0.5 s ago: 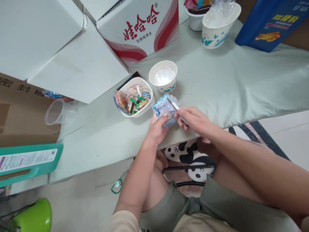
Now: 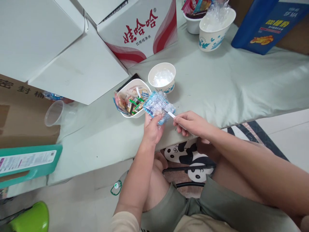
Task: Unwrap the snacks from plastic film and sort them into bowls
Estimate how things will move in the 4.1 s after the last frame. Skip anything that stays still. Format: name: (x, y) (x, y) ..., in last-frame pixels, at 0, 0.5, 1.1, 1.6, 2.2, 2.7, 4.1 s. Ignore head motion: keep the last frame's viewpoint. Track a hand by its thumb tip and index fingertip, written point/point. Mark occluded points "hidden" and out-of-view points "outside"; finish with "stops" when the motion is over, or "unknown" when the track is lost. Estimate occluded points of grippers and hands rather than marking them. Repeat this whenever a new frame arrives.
blue snack packets: (159, 106) (171, 115) (169, 123) (172, 118) (170, 119) (172, 121) (173, 121)
clear plastic film: (160, 106) (171, 115) (169, 122) (181, 117) (180, 118) (171, 120) (168, 120)
white utility knife: (174, 117) (201, 102) (209, 103) stops
left hand: (162, 114)/(153, 102) (167, 115)/(163, 109) (160, 117)/(158, 121) (161, 120)/(159, 119) (165, 116)/(165, 115) (164, 120)/(165, 117) (149, 120)/(145, 117)
right hand: (170, 121)/(175, 128) (198, 102)/(198, 103) (178, 124)/(168, 119) (202, 112)/(197, 118) (192, 114)/(187, 115) (180, 119)/(177, 116) (187, 116)/(184, 106)

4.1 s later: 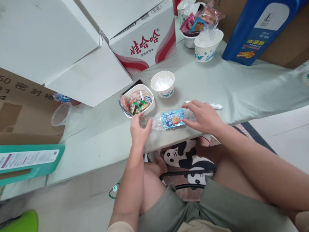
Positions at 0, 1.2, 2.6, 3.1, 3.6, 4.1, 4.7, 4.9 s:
blue snack packets: (173, 119) (173, 119) (173, 119) (173, 119) (169, 129) (165, 129) (165, 130) (166, 122)
clear plastic film: (168, 120) (165, 121) (164, 133) (164, 131) (159, 135) (154, 139) (159, 137) (162, 137)
left hand: (150, 120)/(147, 117) (146, 120)/(146, 119) (137, 131)/(138, 135) (131, 138)/(134, 141) (147, 138)/(144, 128) (143, 126)/(146, 127) (136, 113)/(138, 118) (137, 114)/(138, 119)
right hand: (185, 116)/(182, 108) (186, 118)/(178, 105) (189, 125)/(196, 129) (199, 131)/(191, 128) (180, 131)/(177, 131) (172, 140)/(160, 129) (171, 134)/(161, 128) (172, 126)/(163, 119)

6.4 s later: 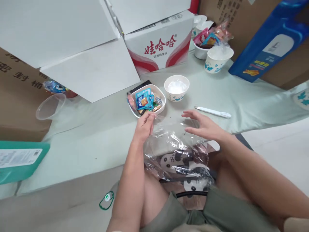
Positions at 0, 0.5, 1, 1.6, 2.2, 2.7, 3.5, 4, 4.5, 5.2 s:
clear plastic film: (175, 150) (182, 150) (184, 142) (182, 134) (183, 129) (184, 130) (184, 126) (208, 119) (197, 127) (198, 120)
left hand: (155, 113)/(156, 119) (157, 113)/(155, 118) (151, 110)/(151, 115) (148, 111)/(147, 116) (146, 110)/(146, 116) (154, 113)/(152, 118) (147, 121)/(144, 110) (175, 125)/(162, 113) (163, 113)/(158, 115) (177, 123)/(166, 112)
right hand: (185, 128)/(182, 117) (199, 125)/(197, 123) (198, 119)/(197, 119) (198, 107)/(198, 115) (209, 102)/(205, 104) (208, 103)/(209, 103) (208, 106)/(212, 107) (235, 100)/(244, 102) (222, 128)/(220, 122) (223, 106)/(228, 106)

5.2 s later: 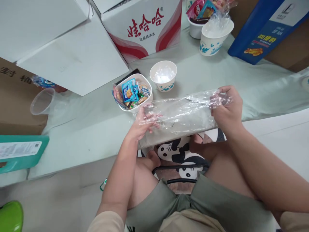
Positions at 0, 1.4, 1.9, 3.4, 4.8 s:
clear plastic film: (182, 113) (180, 120) (175, 127) (189, 124) (174, 116)
left hand: (159, 117)/(152, 105) (152, 118)/(149, 121) (142, 122)/(141, 123) (162, 121)/(158, 109) (174, 115)/(171, 112)
right hand: (210, 97)/(214, 96) (207, 105)/(209, 96) (203, 127)/(201, 115) (217, 109)/(222, 104) (176, 111)/(177, 110)

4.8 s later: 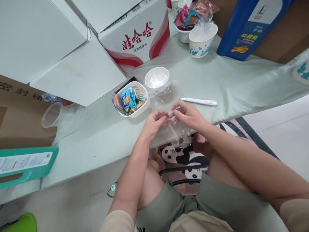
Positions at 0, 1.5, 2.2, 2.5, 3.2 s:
clear plastic film: (170, 117) (172, 126) (168, 114) (169, 119) (170, 123)
left hand: (169, 116)/(167, 114) (155, 115)/(158, 120) (163, 118)/(161, 114) (161, 117)/(161, 112) (164, 124)/(161, 108)
right hand: (171, 113)/(172, 112) (183, 114)/(180, 118) (173, 113)/(175, 110) (176, 112)/(172, 109) (173, 121)/(171, 117)

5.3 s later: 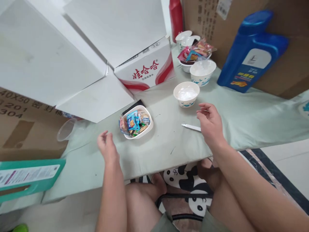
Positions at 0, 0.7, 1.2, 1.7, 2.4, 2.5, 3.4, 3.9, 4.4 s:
white utility knife: (195, 128) (195, 128) (195, 128) (195, 128) (195, 128) (195, 128) (194, 127) (150, 140) hidden
white squarish bowl of snacks: (137, 122) (151, 118) (165, 115) (167, 114) (172, 108) (178, 101) (203, 85) stops
paper bowl with blue leaf pattern and protruding film: (202, 73) (199, 74) (202, 67) (202, 62) (202, 62) (202, 62) (202, 62) hidden hidden
left hand: (109, 132)/(108, 130) (144, 130)/(138, 120) (154, 124)/(152, 115) (157, 123)/(152, 115) (172, 122)/(162, 118) (179, 114)/(169, 110) (156, 132)/(155, 132) (104, 137)/(112, 142) (95, 148)/(95, 147)
right hand: (197, 114)/(197, 107) (198, 80)/(205, 69) (196, 76)/(201, 70) (200, 82)/(207, 72) (198, 114)/(199, 107) (199, 113)/(199, 106) (198, 129)/(202, 132) (127, 132)/(129, 128) (74, 140)/(72, 139)

